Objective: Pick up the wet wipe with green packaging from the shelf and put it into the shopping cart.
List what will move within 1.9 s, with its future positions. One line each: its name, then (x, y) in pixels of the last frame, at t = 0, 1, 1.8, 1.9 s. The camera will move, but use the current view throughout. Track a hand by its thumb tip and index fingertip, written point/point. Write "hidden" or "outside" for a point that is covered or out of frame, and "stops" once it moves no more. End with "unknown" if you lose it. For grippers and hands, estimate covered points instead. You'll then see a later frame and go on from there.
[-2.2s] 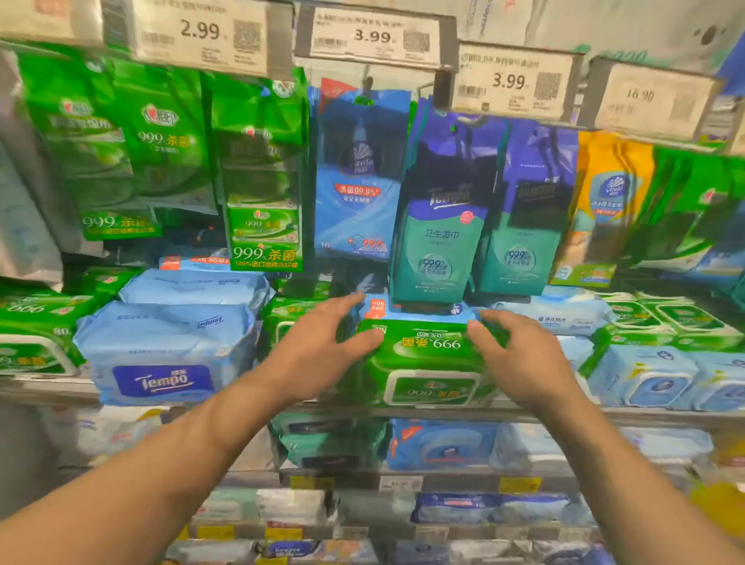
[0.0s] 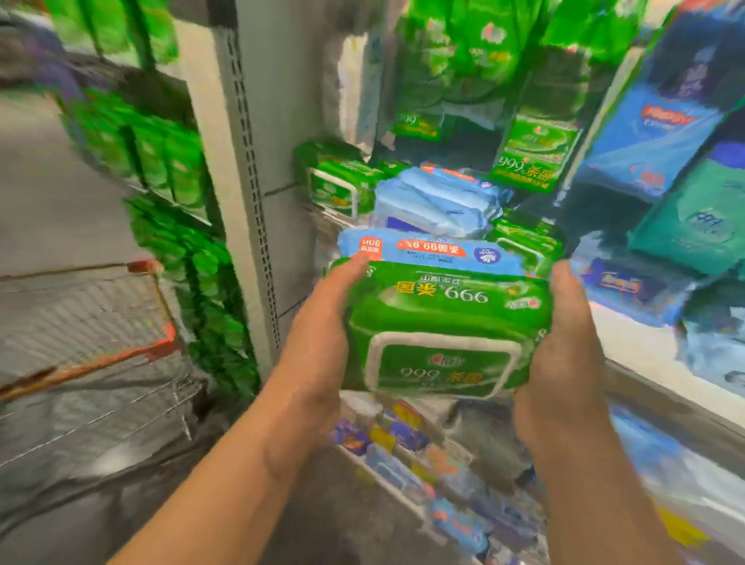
green wet wipe pack paired with a blue pack: (442, 317) outside outside outside
left hand: (381, 256)/(412, 252) outside outside outside
right hand: (559, 266)/(499, 256) outside outside outside

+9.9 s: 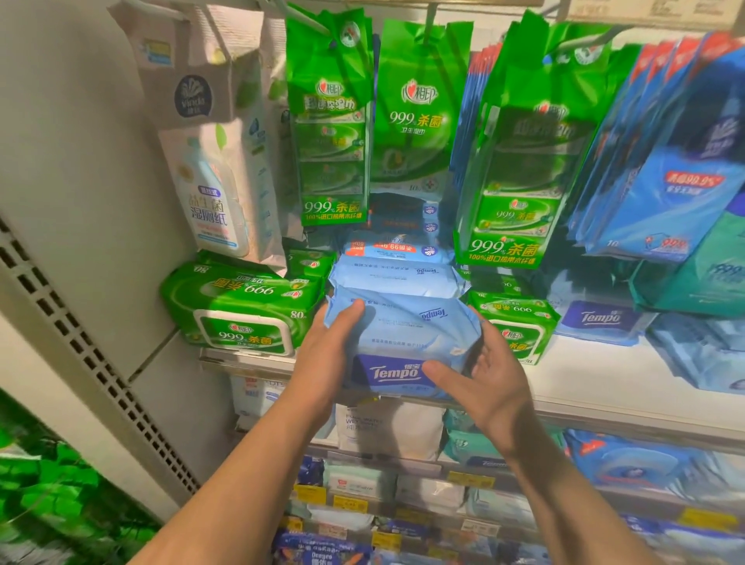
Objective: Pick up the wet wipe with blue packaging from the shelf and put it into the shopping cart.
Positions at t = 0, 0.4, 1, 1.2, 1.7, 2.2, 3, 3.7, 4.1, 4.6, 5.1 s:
pair of blue Tempo wet wipe packs: (400, 332) (402, 332) (400, 326) (407, 327) (424, 343) (399, 404) outside outside outside outside outside
left hand: (361, 300)/(363, 289) (373, 314)/(371, 290) (402, 345)/(380, 301) (414, 382)/(379, 301) (442, 411)/(403, 320) (416, 540)/(349, 405) unknown
right hand: (427, 371)/(449, 317) (410, 372)/(441, 299) (411, 369)/(433, 299) (421, 363)/(436, 299) (451, 392)/(461, 321) (430, 506)/(448, 343) unknown

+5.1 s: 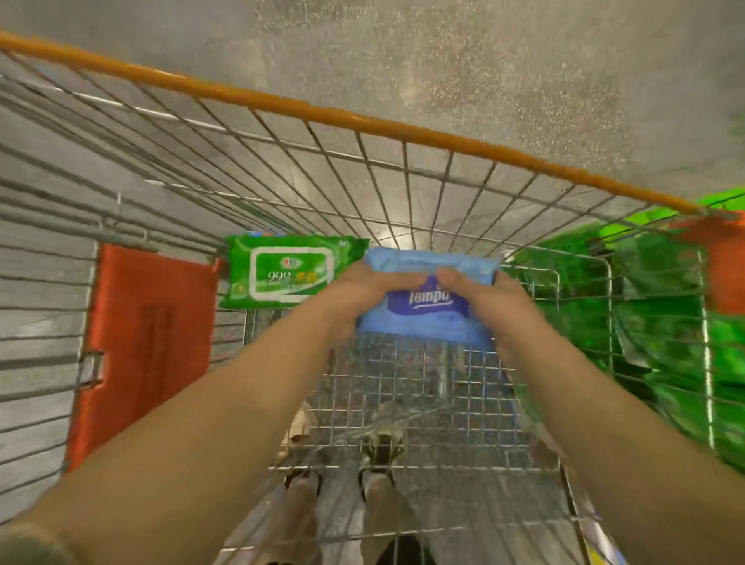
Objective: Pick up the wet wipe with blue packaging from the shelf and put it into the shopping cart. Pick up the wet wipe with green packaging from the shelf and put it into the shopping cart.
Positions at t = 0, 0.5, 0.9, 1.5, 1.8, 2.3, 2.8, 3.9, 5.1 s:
pair of blue Tempo wet wipe packs: (428, 296) (423, 278) (424, 281) (435, 283) stops
left hand: (431, 289)/(413, 279) (403, 263)/(377, 247) (423, 268)/(371, 243) (524, 326)/(373, 188) unknown
right hand: (433, 278)/(448, 274) (420, 255)/(465, 264) (444, 274)/(478, 271) (561, 259)/(569, 214) unknown

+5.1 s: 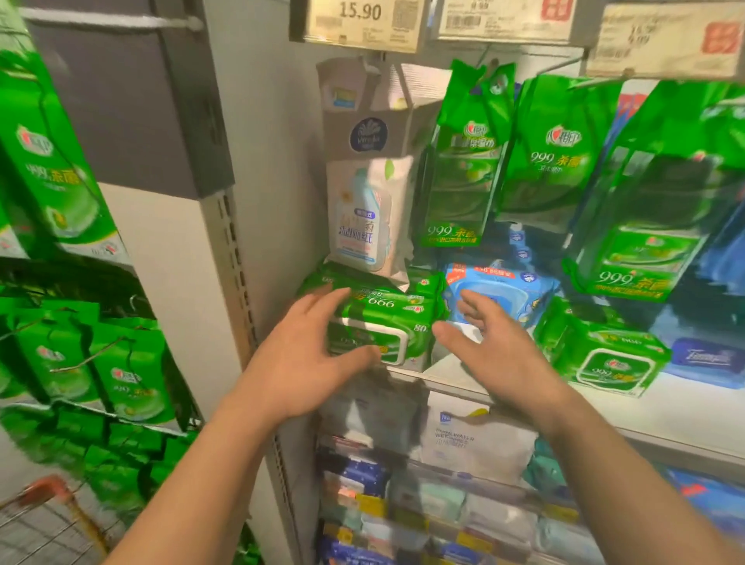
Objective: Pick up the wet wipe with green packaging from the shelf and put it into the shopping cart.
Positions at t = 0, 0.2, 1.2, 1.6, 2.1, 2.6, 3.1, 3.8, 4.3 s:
pair of green wet wipe packs: (372, 317) (372, 317) (373, 312) (381, 311) (442, 330) (442, 330) (455, 334) (510, 399) (378, 538)
left hand: (382, 348)/(350, 279) (367, 334)/(328, 282) (349, 326)/(344, 344) (369, 338)/(351, 338) (417, 350)/(375, 311) (426, 360)/(422, 318) (438, 357)/(430, 314) (495, 440)/(494, 378) outside/(322, 509)
right hand: (429, 329)/(457, 291) (411, 344)/(453, 293) (387, 358)/(437, 270) (393, 355)/(447, 271) (460, 379)/(505, 295) (465, 386)/(495, 310) (477, 378)/(494, 316) (544, 449)/(541, 394) outside/(419, 503)

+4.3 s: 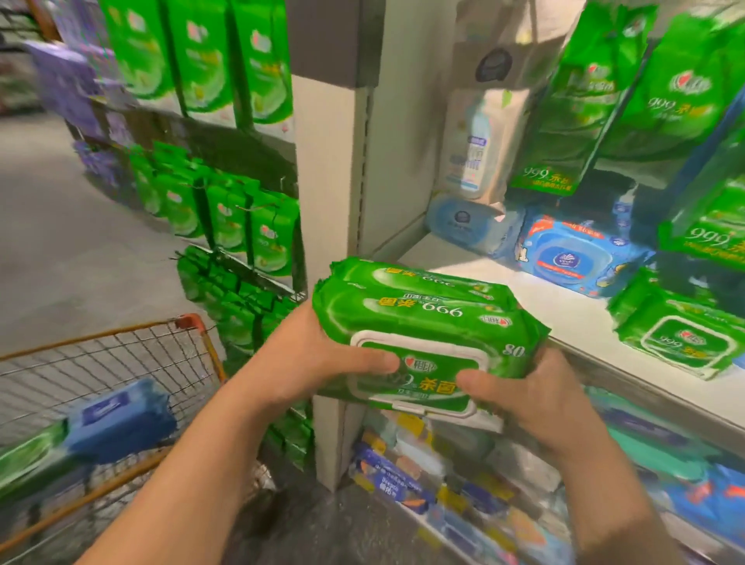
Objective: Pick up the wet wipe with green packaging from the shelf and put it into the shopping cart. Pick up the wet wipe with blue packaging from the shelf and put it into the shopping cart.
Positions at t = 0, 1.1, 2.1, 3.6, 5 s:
pair of green wet wipe packs: (425, 340) outside outside (41, 491) (41, 491)
left hand: (388, 371)/(392, 313) outside outside outside outside
right hand: (450, 398)/(458, 339) outside outside/(38, 458) (39, 439)/(47, 446) (80, 303)/(140, 261)

